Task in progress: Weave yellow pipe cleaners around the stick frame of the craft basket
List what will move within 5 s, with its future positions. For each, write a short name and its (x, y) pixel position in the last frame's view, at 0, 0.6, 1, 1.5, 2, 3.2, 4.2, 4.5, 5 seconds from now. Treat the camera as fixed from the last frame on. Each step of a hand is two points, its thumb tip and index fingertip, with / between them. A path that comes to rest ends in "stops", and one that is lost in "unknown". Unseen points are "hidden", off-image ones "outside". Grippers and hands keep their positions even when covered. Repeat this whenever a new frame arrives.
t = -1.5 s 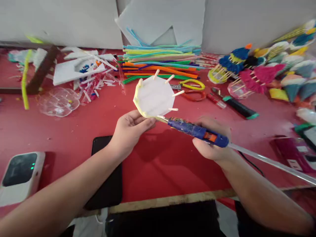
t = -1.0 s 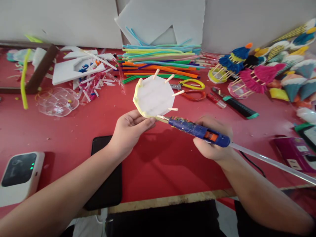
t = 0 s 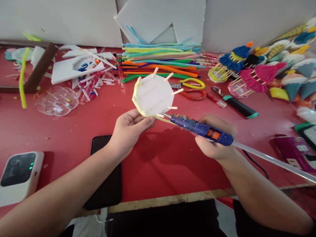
blue hot glue gun: (200, 130) (201, 130) (203, 129) (205, 128) (206, 127) (205, 125) (184, 117) stops
right hand: (196, 132)/(202, 136) (197, 133)/(202, 136) (199, 133)/(204, 136) (200, 133)/(206, 136) (202, 132)/(208, 135) (204, 131)/(205, 131) (180, 129)/(181, 120) (185, 127)/(179, 129) (188, 109)/(177, 119)

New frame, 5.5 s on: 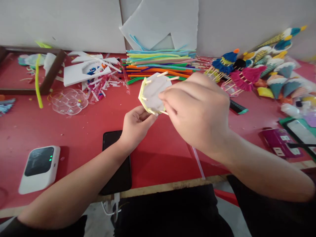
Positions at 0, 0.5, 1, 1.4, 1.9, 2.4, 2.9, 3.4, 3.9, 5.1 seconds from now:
white round basket base with stick frame: (156, 92) (148, 90) (148, 90) (144, 88) (145, 88) (146, 91) (148, 89) (146, 91) (149, 92) (153, 94)
pale yellow pipe cleaner: (150, 111) (145, 106) (145, 107) (141, 106) (142, 107) (143, 107) (144, 107) (143, 106) (145, 107) (146, 109)
left hand: (161, 114)/(160, 107) (156, 108)/(153, 107) (154, 107)/(153, 105) (154, 108)/(150, 103) (153, 107)/(150, 103) (153, 107)/(150, 104) (155, 110)/(153, 105) (153, 108)/(151, 104) (156, 110)/(153, 107) (156, 110)/(155, 110)
right hand: (172, 93)/(165, 110) (154, 119)/(148, 124) (162, 120)/(156, 127) (155, 118)/(153, 120) (163, 118)/(149, 108) (166, 117)/(154, 112) (150, 119)/(150, 115) (159, 116)/(150, 110) (160, 112)/(155, 113) (159, 112)/(155, 115)

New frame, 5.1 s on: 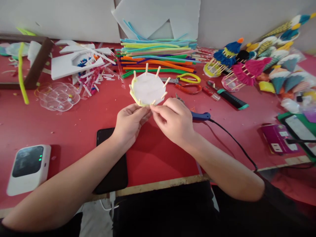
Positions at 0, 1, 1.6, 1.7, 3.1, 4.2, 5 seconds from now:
white round basket base with stick frame: (149, 89) (150, 86) (150, 88) (150, 88) (155, 86) (152, 84) (146, 85)
pale yellow pipe cleaner: (142, 105) (143, 103) (143, 103) (143, 104) (148, 103) (145, 104) (141, 102)
left hand: (152, 106)/(151, 106) (154, 106)/(151, 104) (151, 105)/(150, 105) (152, 105)/(150, 104) (156, 104)/(150, 99) (157, 106)/(154, 103) (151, 102)/(147, 101)
right hand: (156, 108)/(152, 112) (158, 109)/(151, 109) (163, 107)/(154, 110) (164, 107)/(155, 109) (165, 102)/(169, 103) (161, 107)/(164, 105) (184, 100)/(178, 104)

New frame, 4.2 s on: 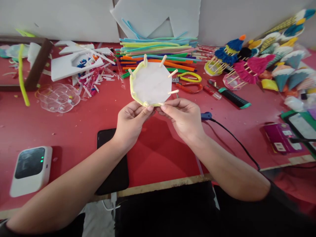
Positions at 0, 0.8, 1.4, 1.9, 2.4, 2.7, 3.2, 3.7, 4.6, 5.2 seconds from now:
white round basket base with stick frame: (152, 84) (146, 85) (144, 85) (143, 83) (159, 87) (164, 91) (166, 92) (151, 85) (148, 85) (147, 84)
pale yellow pipe cleaner: (145, 104) (141, 103) (140, 101) (138, 101) (151, 108) (153, 111) (155, 112) (143, 103) stops
left hand: (158, 106)/(154, 103) (151, 103)/(147, 101) (149, 103)/(147, 100) (149, 100)/(144, 101) (160, 109)/(158, 108) (166, 112)/(163, 111) (167, 114)/(166, 110) (153, 104)/(150, 105) (149, 103)/(148, 105) (154, 104)/(147, 105)
right hand: (161, 107)/(164, 106) (184, 100)/(179, 104) (189, 101)/(181, 103) (193, 103)/(189, 117) (161, 117)/(162, 117) (160, 117)/(168, 123) (165, 116)/(175, 125) (175, 113)/(177, 108) (167, 121)/(168, 124) (164, 124)/(171, 133)

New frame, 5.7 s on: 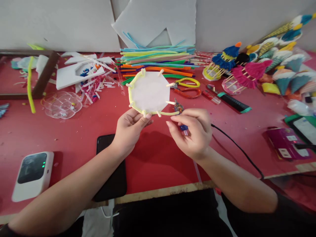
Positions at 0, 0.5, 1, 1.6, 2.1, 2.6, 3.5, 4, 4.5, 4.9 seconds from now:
white round basket base with stick frame: (150, 92) (156, 95) (158, 96) (162, 98) (160, 96) (157, 95) (153, 94) (151, 95) (152, 98) (153, 98)
pale yellow pipe cleaner: (144, 112) (147, 114) (148, 115) (150, 118) (149, 117) (146, 116) (146, 114) (145, 113) (146, 114) (147, 114)
left hand: (155, 113)/(151, 110) (158, 117)/(155, 113) (160, 118)/(157, 116) (160, 123)/(156, 121) (163, 119)/(158, 114) (157, 120)/(154, 115) (160, 117)/(153, 112) (156, 114)/(154, 112) (159, 116)/(157, 112) (160, 116)/(157, 113)
right hand: (170, 123)/(168, 120) (168, 121)/(166, 120) (169, 120)/(170, 122) (169, 121)/(177, 129) (173, 119)/(172, 120) (169, 129)/(165, 115) (161, 131)/(155, 121) (163, 127)/(152, 120) (163, 124)/(157, 121) (162, 124)/(154, 123)

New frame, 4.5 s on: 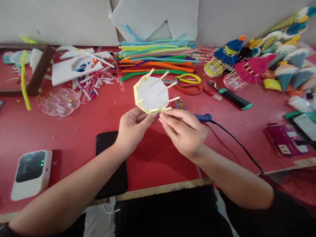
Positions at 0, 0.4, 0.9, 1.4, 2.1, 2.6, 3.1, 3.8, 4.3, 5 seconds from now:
white round basket base with stick frame: (152, 94) (153, 94) (156, 96) (156, 96) (157, 96) (161, 96) (158, 94) (161, 97) (160, 99) (158, 93)
left hand: (160, 113)/(157, 109) (161, 113)/(158, 109) (157, 111)/(152, 114) (155, 111)/(151, 113) (159, 113)/(155, 115) (158, 111)/(156, 111) (160, 114)/(157, 109) (161, 112)/(160, 111) (160, 115)/(156, 114) (158, 114)/(155, 111)
right hand: (163, 121)/(158, 118) (163, 121)/(154, 120) (165, 122)/(157, 125) (171, 113)/(168, 115) (170, 110)/(172, 111) (167, 112)/(169, 108) (170, 115)/(179, 109) (164, 121)/(154, 119) (165, 122)/(157, 125) (167, 117)/(165, 117)

